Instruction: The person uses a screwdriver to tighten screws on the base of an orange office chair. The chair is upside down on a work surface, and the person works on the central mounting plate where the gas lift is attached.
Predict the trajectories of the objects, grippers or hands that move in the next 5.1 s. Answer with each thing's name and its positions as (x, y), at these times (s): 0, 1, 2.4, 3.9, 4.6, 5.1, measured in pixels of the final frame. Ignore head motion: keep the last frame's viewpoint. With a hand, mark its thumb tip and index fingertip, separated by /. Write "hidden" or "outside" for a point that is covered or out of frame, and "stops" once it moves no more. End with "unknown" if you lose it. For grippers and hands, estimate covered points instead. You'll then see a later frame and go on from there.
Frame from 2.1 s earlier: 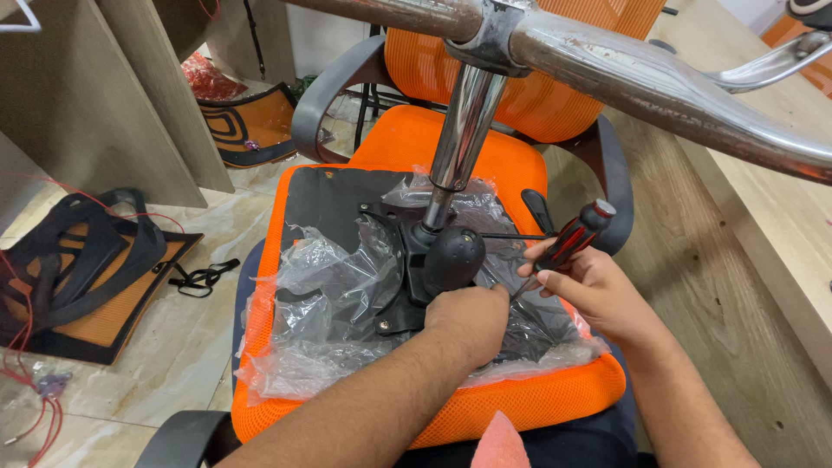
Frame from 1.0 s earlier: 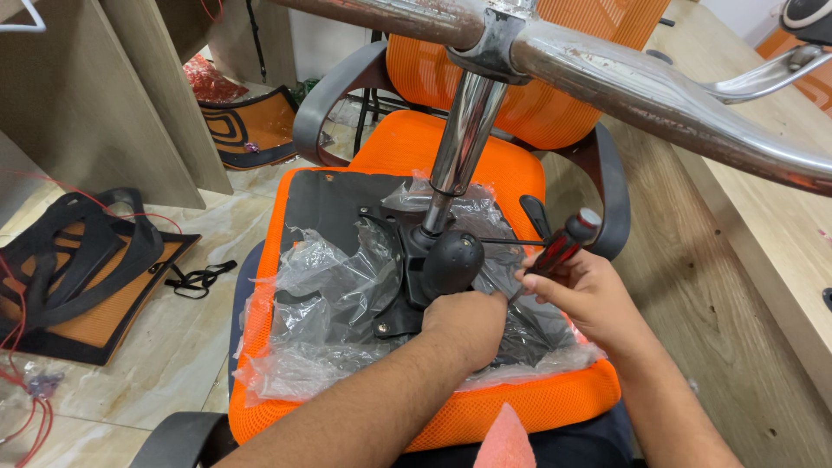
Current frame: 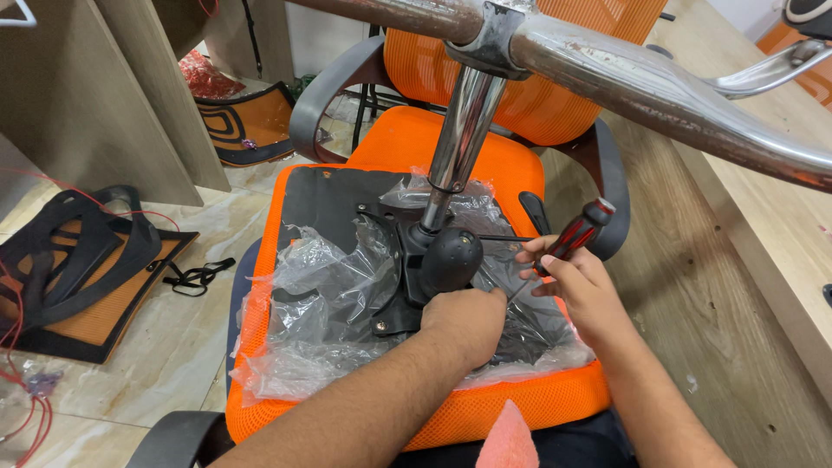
red and black screwdriver: (567, 244) (557, 238) (557, 242) (557, 240) (546, 236) (559, 247)
left hand: (479, 329)/(488, 310) (480, 330)/(490, 311) (480, 328)/(489, 311) (479, 331)/(488, 312) (479, 332)/(485, 313) (457, 296)/(427, 237)
right hand: (543, 256)/(531, 250) (526, 256)/(528, 253) (540, 273)/(532, 248) (522, 263)/(529, 252) (525, 263)/(524, 244) (540, 256)/(530, 251)

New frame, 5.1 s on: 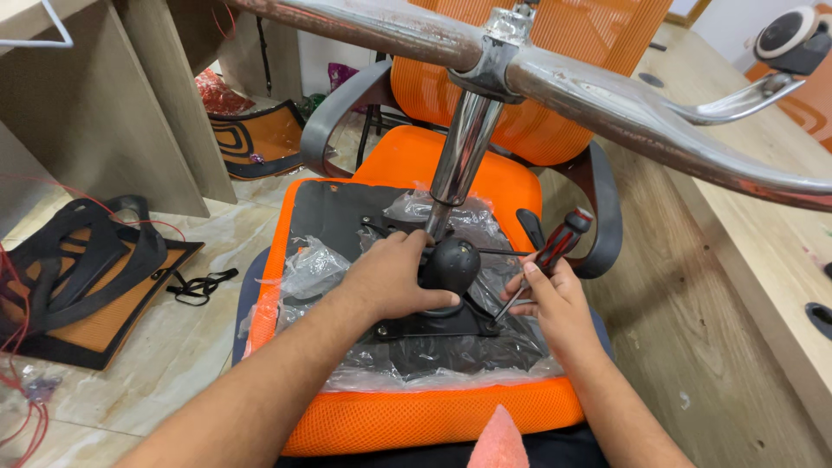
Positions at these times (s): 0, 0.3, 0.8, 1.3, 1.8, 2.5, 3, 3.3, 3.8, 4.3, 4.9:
red and black screwdriver: (550, 256) (549, 258) (581, 232) (557, 240) (505, 256) (515, 267) (512, 267) (514, 267) (510, 271) (510, 268) (508, 263)
orange chair seat with chrome gas lift and wheeled base: (429, 244) (427, 243) (449, 245) (446, 245) (443, 255) stops
left hand: (452, 304)/(423, 247) (476, 286)/(454, 244) (526, 262)/(496, 240) (479, 302)/(464, 245) (445, 330)/(448, 315) (459, 365)/(444, 339) (449, 359)/(440, 339) (444, 356)/(442, 338) (445, 355)/(443, 340) (452, 354)/(449, 339) (446, 360)/(445, 345)
right hand: (531, 265)/(522, 261) (530, 269)/(521, 263) (561, 246)/(553, 240) (534, 259)/(527, 247) (481, 281)/(494, 248) (505, 274)/(508, 245) (504, 275)/(508, 244) (509, 275)/(514, 238) (486, 295)/(507, 235) (480, 293)/(514, 229) (486, 285)/(510, 234)

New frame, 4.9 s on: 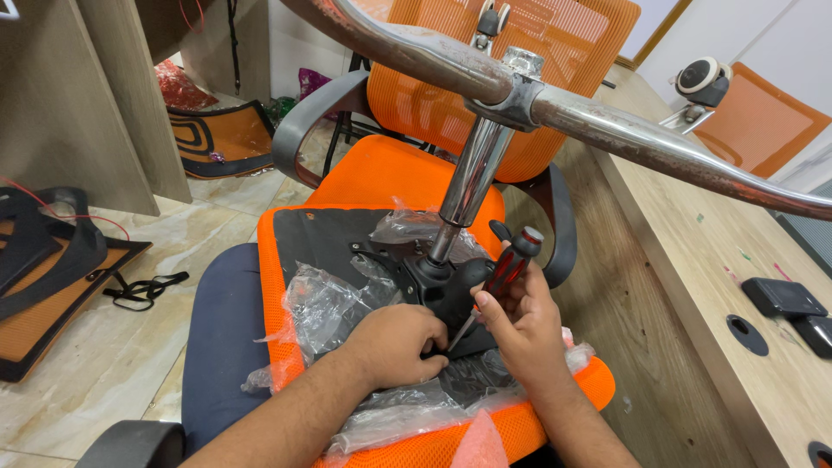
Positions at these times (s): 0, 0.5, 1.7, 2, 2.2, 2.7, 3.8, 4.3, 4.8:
red and black screwdriver: (502, 278) (501, 279) (476, 277) (476, 278) (472, 276) (485, 287) (481, 282) (479, 278) (478, 275)
left hand: (438, 367)/(435, 353) (424, 366)/(420, 355) (420, 371)/(408, 356) (423, 369)/(411, 356) (418, 368)/(413, 355) (416, 369)/(412, 356) (418, 369)/(411, 357) (419, 367)/(413, 357) (424, 367)/(419, 353)
right hand: (482, 297)/(504, 252) (483, 304)/(489, 273) (470, 293)/(465, 252) (462, 289)/(479, 249) (466, 284)/(478, 267) (464, 292)/(486, 254) (485, 287)/(494, 245) (479, 288)/(486, 259) (468, 286)/(483, 256)

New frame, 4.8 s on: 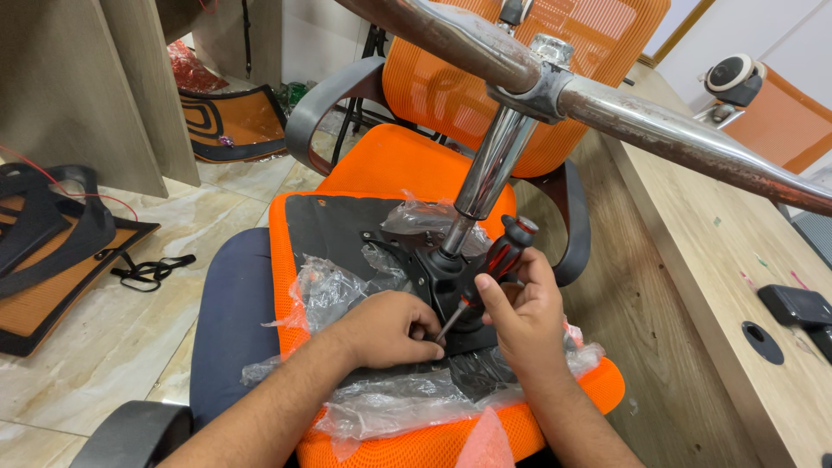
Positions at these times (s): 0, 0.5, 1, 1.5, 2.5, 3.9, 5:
right hand: (483, 279)/(499, 250) (483, 271)/(497, 240) (494, 264)/(514, 226) (509, 265)/(530, 237) (481, 283)/(500, 241) (483, 279)/(508, 245) (470, 270)/(480, 246)

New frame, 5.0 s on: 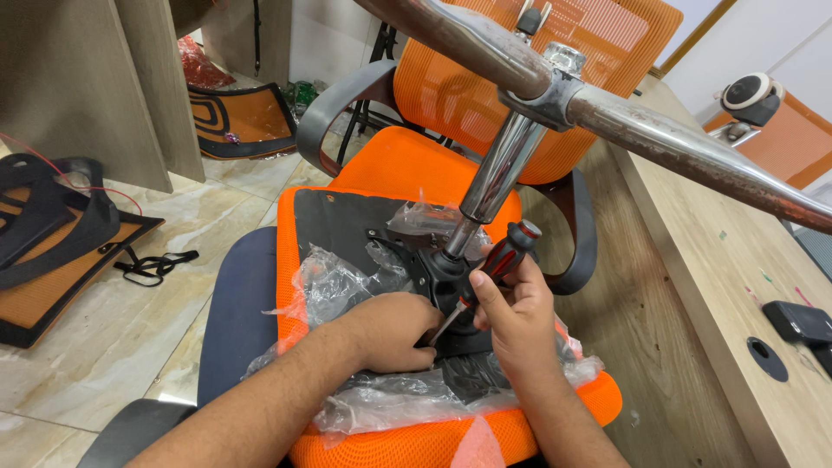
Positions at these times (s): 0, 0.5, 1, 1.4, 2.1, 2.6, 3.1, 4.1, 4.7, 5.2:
right hand: (475, 276)/(485, 251) (486, 263)/(484, 239) (512, 255)/(519, 226) (519, 252)/(528, 227) (504, 247)/(526, 221) (509, 252)/(524, 219) (505, 252)/(521, 217) (497, 258)/(516, 213) (499, 262)/(515, 212) (497, 262)/(526, 224)

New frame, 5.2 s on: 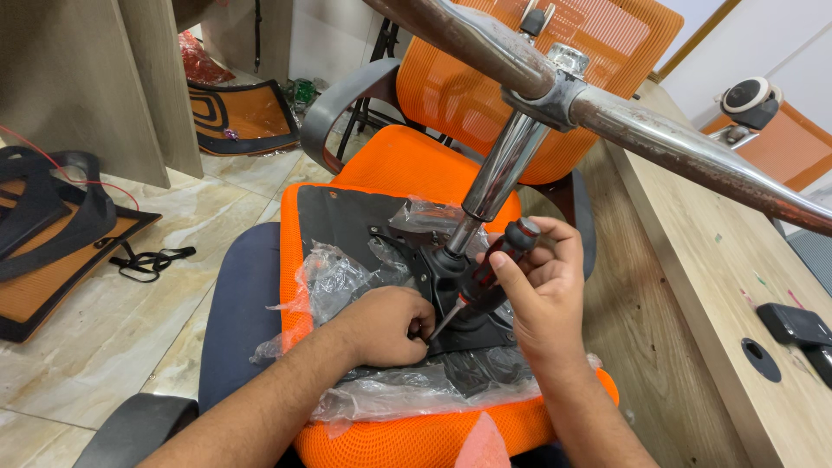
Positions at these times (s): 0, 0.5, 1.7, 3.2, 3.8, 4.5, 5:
left hand: (419, 350)/(420, 338) (420, 353)/(420, 338) (425, 355)/(417, 339) (430, 350)/(419, 339) (434, 348)/(427, 338) stops
right hand: (500, 260)/(529, 223) (517, 262)/(514, 219) (500, 262)/(491, 246) (464, 284)/(468, 252) (463, 282)/(467, 252) (458, 287)/(464, 255) (459, 291)/(464, 264)

